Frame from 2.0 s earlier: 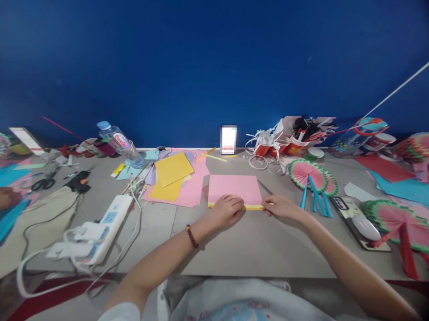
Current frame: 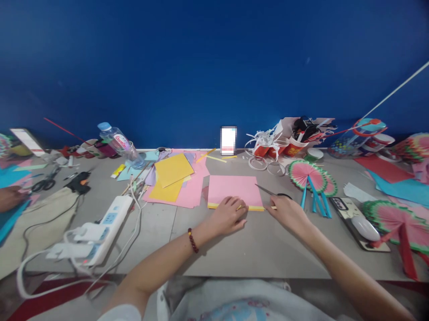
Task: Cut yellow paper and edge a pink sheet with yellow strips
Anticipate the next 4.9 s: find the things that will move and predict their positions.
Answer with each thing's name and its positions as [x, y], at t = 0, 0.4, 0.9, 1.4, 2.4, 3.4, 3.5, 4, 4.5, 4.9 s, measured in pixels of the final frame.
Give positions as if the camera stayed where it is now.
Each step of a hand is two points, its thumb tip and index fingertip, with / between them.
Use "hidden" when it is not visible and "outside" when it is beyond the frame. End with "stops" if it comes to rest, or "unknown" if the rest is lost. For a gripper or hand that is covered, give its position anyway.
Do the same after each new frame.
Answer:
pink sheet with yellow edge: [235, 190] [234, 190] [234, 190] [234, 190] [229, 189] stops
black-handled scissors: [275, 194] [275, 194] [275, 194] [275, 194] hidden [278, 198] [278, 198] [270, 206] [258, 208] [255, 206]
short yellow paper strip: [271, 208] [279, 207] [280, 204] [272, 208] hidden [240, 191] [238, 189] stops
left hand: [245, 222]/[250, 211] [245, 221]/[249, 210] [245, 221]/[249, 210] [243, 218]/[248, 208] [248, 209]/[251, 202] [238, 199]/[239, 198] [236, 200]/[238, 195] [231, 203]/[236, 189] [232, 203]/[236, 188] [234, 204]/[237, 189]
right hand: [270, 205]/[273, 207] [258, 219]/[248, 209] [272, 216]/[262, 210] [278, 208]/[274, 202] [259, 201]/[254, 204] [285, 200]/[282, 198] [284, 200]/[281, 198] [272, 210]/[272, 206] [261, 211]/[262, 210] [260, 210]/[261, 209]

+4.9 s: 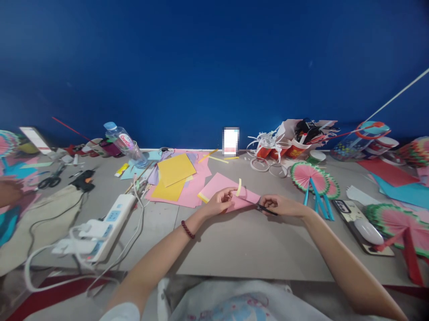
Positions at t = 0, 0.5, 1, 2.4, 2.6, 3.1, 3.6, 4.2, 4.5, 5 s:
black-handled scissors: [257, 205] [256, 205] [255, 205] [257, 206] [261, 205] [261, 192] [244, 189] [246, 190] stops
short yellow paper strip: [239, 187] [239, 191] [239, 189] [220, 185] [219, 185] [212, 185] [215, 190] hidden hidden hidden
left hand: [235, 205]/[239, 190] [235, 204]/[238, 190] [235, 204]/[239, 190] [235, 197]/[239, 190] [236, 197]/[237, 191] [235, 203]/[236, 200] [235, 201]/[241, 198] [223, 196]/[227, 197] [220, 197]/[225, 188] [223, 173]/[226, 169]
right hand: [262, 211]/[263, 210] [258, 210]/[262, 211] [257, 210]/[263, 211] [260, 211]/[265, 212] [266, 210]/[270, 210] [263, 197]/[264, 198] [252, 195]/[252, 192] [250, 196]/[247, 195] stops

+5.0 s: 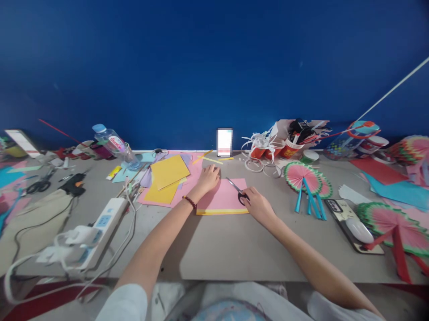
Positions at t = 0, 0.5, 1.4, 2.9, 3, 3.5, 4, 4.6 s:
thin white tape roll: [254, 165] [254, 165] [254, 165] [225, 192] [225, 194] [225, 194] [223, 195] [222, 197]
left hand: [217, 175]/[220, 170] [217, 163]/[216, 165] [221, 184]/[227, 184] [226, 211]/[227, 198] [226, 210]/[227, 202] [223, 209]/[231, 204] [225, 208]/[229, 202] [223, 205]/[223, 190]
right hand: [244, 198]/[241, 196] [244, 197]/[241, 196] [248, 188]/[247, 189] [229, 206]/[226, 204] [227, 210]/[227, 208] [232, 204]/[231, 189] [231, 203]/[229, 193] [233, 201]/[228, 196]

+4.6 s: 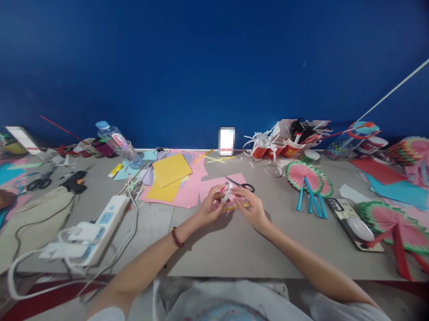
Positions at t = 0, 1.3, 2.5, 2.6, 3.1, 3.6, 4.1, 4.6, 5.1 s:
black-handled scissors: [241, 185] [241, 186] [243, 196] stops
thin white tape roll: [225, 194] [214, 191] [216, 193] stops
left hand: [226, 202]/[225, 187] [221, 194]/[219, 186] [225, 198]/[220, 186] [225, 198]/[221, 187] stops
right hand: [236, 199]/[231, 193] [247, 191]/[245, 188] [250, 202]/[245, 199] [250, 202]/[246, 200] stops

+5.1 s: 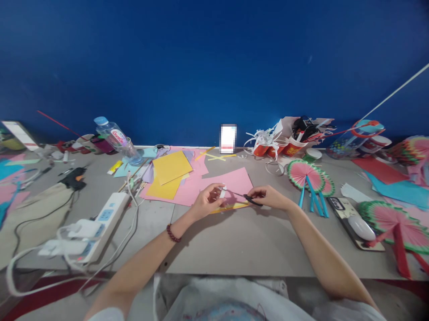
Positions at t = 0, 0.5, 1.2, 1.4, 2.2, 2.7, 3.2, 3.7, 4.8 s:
black-handled scissors: [245, 196] [245, 197] [245, 198] [245, 198] [245, 198] [244, 197] [244, 197] [251, 182] [237, 181]
thin white tape roll: [219, 193] [218, 194] [218, 194] [218, 194] [219, 194] [218, 194] [220, 194] [224, 191] [224, 185]
left hand: [227, 200]/[225, 188] [227, 200]/[225, 188] [227, 200]/[225, 188] [228, 200]/[226, 189] [227, 199]/[225, 188] [228, 200]/[225, 188] [227, 202]/[225, 186] [221, 196]/[219, 174] [218, 189]/[217, 182]
right hand: [249, 201]/[247, 201] [249, 203]/[247, 202] [249, 204]/[247, 203] [249, 203]/[247, 203] [248, 203]/[249, 205] [248, 202]/[250, 202] [249, 203]/[249, 202] [248, 195]/[247, 187] [244, 181]/[242, 179]

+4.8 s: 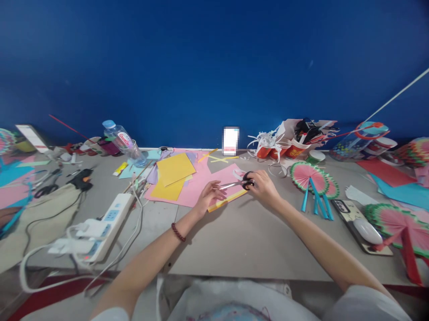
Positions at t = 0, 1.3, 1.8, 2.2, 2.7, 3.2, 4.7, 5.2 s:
black-handled scissors: [240, 183] [251, 175] [241, 192] [238, 198] [237, 202] [236, 203] stops
thin white tape roll: [228, 186] [242, 178] stops
right hand: [248, 183]/[245, 180] [249, 184]/[253, 179] [238, 199]/[240, 196] [237, 205]/[238, 205] [235, 207]/[237, 208] [235, 209]/[235, 210] stops

